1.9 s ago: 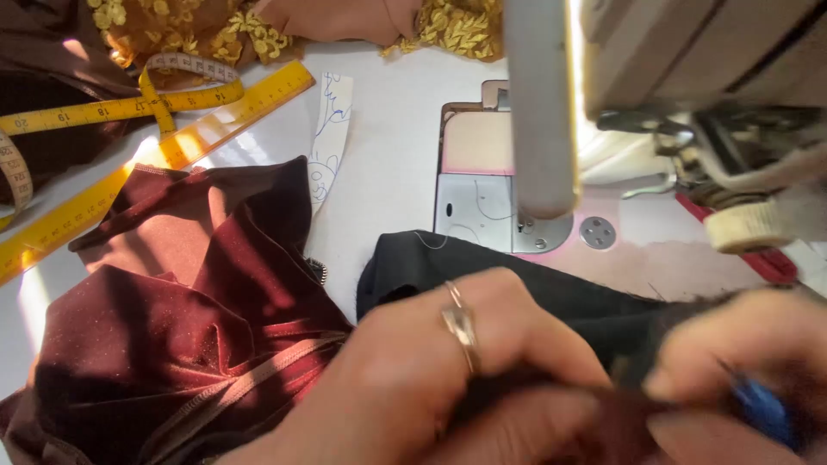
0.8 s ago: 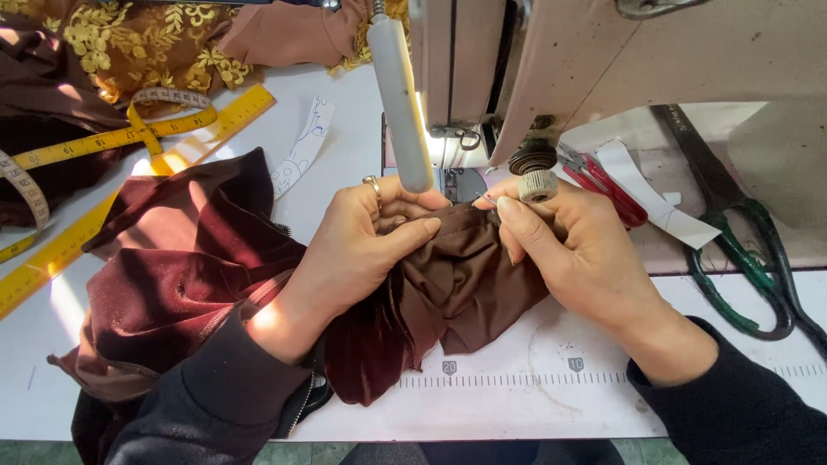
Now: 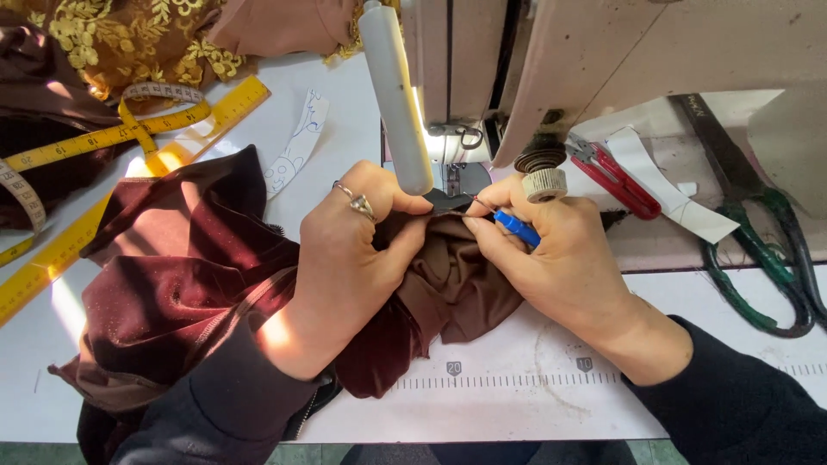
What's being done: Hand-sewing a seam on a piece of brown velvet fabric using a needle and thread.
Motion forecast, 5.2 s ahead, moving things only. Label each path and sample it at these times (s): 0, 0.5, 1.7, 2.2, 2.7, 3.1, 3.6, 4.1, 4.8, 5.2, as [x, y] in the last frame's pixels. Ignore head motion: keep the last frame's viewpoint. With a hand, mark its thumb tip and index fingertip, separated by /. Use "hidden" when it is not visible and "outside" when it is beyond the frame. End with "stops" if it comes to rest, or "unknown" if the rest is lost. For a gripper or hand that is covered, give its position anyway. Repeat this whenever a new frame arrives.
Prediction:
brown velvet fabric with black lining: [446, 274] [445, 269] [448, 269] [449, 271] [457, 266] [456, 269] [466, 270] [456, 285] [461, 291] [440, 308]
blue seam ripper: [513, 226] [538, 252] [533, 250] [537, 254] [578, 239] [536, 232] [595, 251] [528, 254] [546, 275] [515, 308]
left hand: [416, 212]/[422, 211] [417, 205]/[422, 221] [420, 216]/[427, 229] [411, 208]/[426, 233] [405, 206]/[421, 233] [421, 216]/[431, 238] [405, 210]/[429, 250] [416, 216]/[426, 258] [447, 223]/[441, 249] [453, 248]/[446, 264]
right hand: [475, 220]/[476, 218] [495, 221]/[488, 249] [492, 228]/[488, 217] [491, 230]/[487, 221] [524, 202]/[510, 205] [492, 218]/[553, 266] [547, 234]/[557, 230] [482, 243]/[475, 203] [504, 251]/[514, 265] [468, 300]/[478, 312]

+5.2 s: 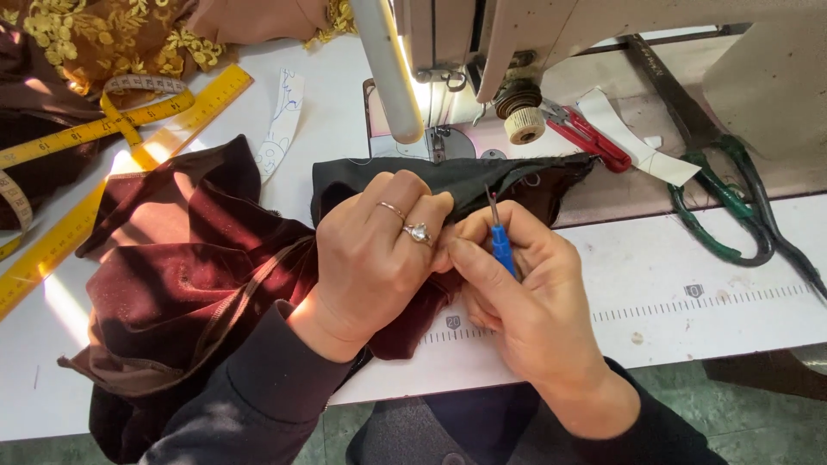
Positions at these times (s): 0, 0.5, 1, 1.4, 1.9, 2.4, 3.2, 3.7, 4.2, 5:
brown velvet fabric with black lining: [433, 265] [466, 230] [466, 227] [473, 232] [466, 240] [460, 233] [463, 242] [461, 247] [462, 252] [463, 265]
blue seam ripper: [501, 245] [613, 279] [728, 225] hidden hidden hidden hidden hidden hidden hidden
left hand: [441, 193]/[435, 213] [437, 166]/[433, 175] [318, 187]/[299, 164] [431, 200]/[439, 167] [451, 237]/[439, 188] [377, 211]/[390, 169] [480, 197]/[472, 204] [460, 213]/[473, 211] [496, 198]/[469, 228] [453, 238]/[464, 236]
right hand: [458, 242]/[468, 255] [571, 257]/[557, 251] [662, 178]/[659, 156] [561, 172]/[541, 174] [544, 176]/[541, 195] [540, 178]/[540, 201] [541, 187]/[539, 206] [541, 190]/[541, 209] stops

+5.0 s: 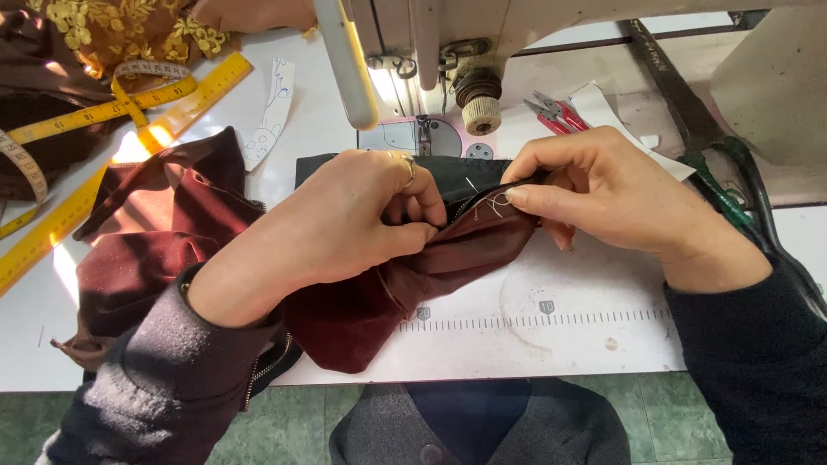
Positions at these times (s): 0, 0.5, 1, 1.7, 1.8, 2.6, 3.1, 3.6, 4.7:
brown velvet fabric with black lining: [426, 261] [429, 250] [426, 250] [425, 251] [425, 252] [425, 233] [426, 237] [423, 237] [422, 243]
white thread: [492, 204] [492, 204] [492, 204] [492, 204] [492, 204] [492, 204] [476, 180] [491, 215] [491, 215]
left hand: [415, 233]/[428, 232] [405, 215]/[415, 220] [408, 211]/[436, 195] [415, 212]/[428, 216] [414, 214]/[438, 221] [437, 194]/[436, 200] [438, 196]/[436, 206] [436, 197]/[436, 206] [429, 202]/[448, 210]
right hand: [507, 196]/[511, 211] [509, 194]/[511, 211] [508, 195]/[510, 212] [509, 198]/[508, 216] [508, 200]/[507, 218] [544, 168]/[520, 152] [495, 175]/[496, 182] [488, 192]/[502, 168] [502, 201]/[499, 203]

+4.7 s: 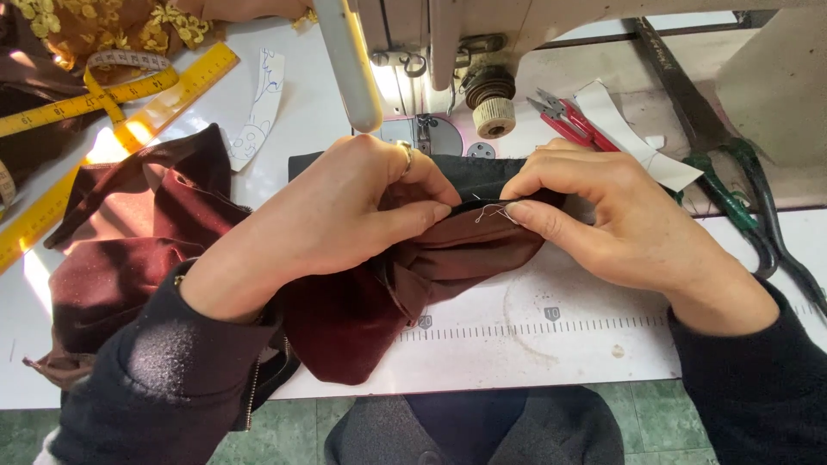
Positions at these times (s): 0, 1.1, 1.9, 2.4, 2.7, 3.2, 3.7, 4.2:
brown velvet fabric with black lining: [424, 253] [428, 272] [435, 282] [430, 280] [430, 283] [432, 273] stops
left hand: [433, 211]/[451, 218] [435, 237]/[452, 239] [434, 264]/[432, 266] [445, 249]/[441, 253] [462, 256]/[465, 239] [457, 244]/[463, 243] [457, 246]/[441, 252] [461, 241]/[441, 255]
right hand: [510, 210]/[506, 211] [516, 212]/[519, 223] [515, 218]/[524, 230] stops

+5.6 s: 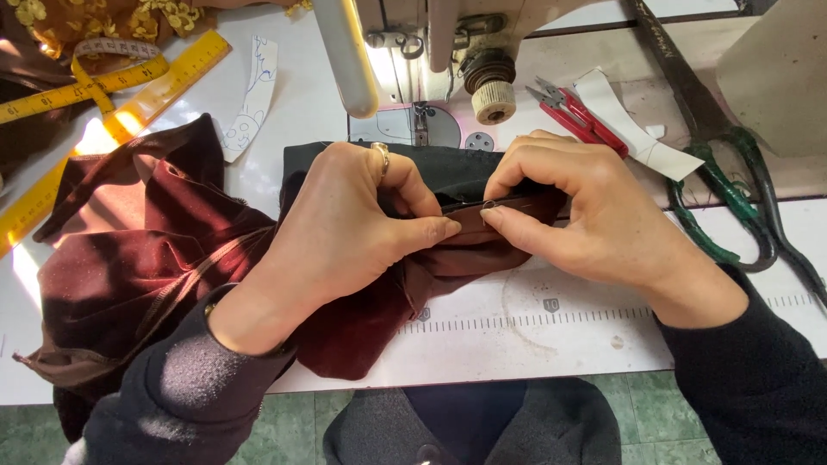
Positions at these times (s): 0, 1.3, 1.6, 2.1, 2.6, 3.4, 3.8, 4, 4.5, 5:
brown velvet fabric with black lining: [424, 262] [424, 263] [425, 260] [423, 250] [428, 250] [430, 250] [428, 251] [426, 250] [432, 245] [436, 244]
left hand: [461, 227]/[435, 240] [461, 226]/[458, 212] [463, 222]/[460, 230] [460, 217]/[447, 228] [460, 218]/[450, 227] [457, 219]/[448, 226] [458, 220]/[448, 228] [459, 220]/[449, 228] [463, 212]/[453, 220] [464, 208]/[457, 216]
right hand: [493, 210]/[499, 214] [492, 208]/[503, 218] [494, 206]/[505, 217] [528, 197]/[544, 200] [495, 204]/[516, 204] [506, 197]/[524, 209] [501, 203]/[519, 209] [502, 207]/[525, 214] [523, 206]/[547, 214] [532, 213]/[564, 217]

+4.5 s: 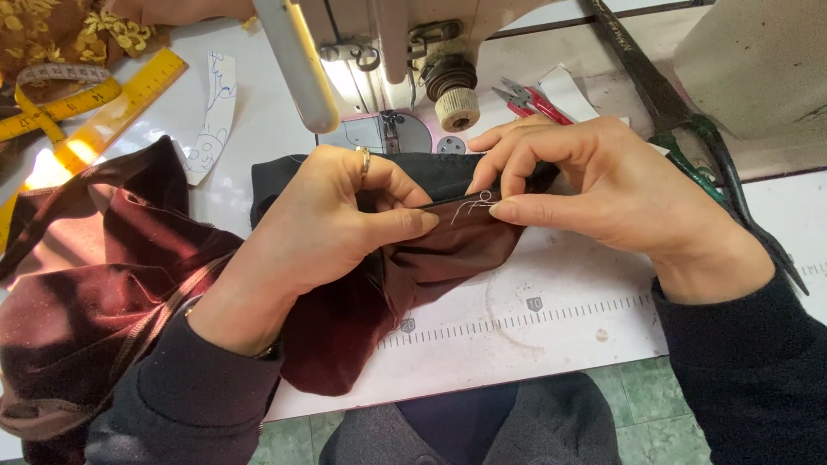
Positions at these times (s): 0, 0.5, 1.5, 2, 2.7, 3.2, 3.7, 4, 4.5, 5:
white thread: [474, 204] [474, 204] [474, 204] [474, 204] [474, 204] [474, 204] [474, 204] [469, 209] [457, 237] [494, 239]
left hand: [436, 220]/[427, 229] [437, 216]/[430, 224] [443, 219]/[434, 224] [446, 222]/[437, 226] [449, 228]/[441, 230] [449, 232]/[439, 230] [444, 227]/[435, 227] [446, 226]/[437, 227] [442, 223]/[436, 230] [439, 222]/[430, 230]
right hand: [495, 210]/[519, 216] [504, 216]/[536, 218] [504, 214]/[531, 212] [505, 217]/[533, 215] [490, 227]/[507, 223] [500, 212]/[503, 217] [527, 185]/[526, 174] [485, 225]/[470, 215] [500, 223]/[501, 222] [590, 229]/[605, 227]

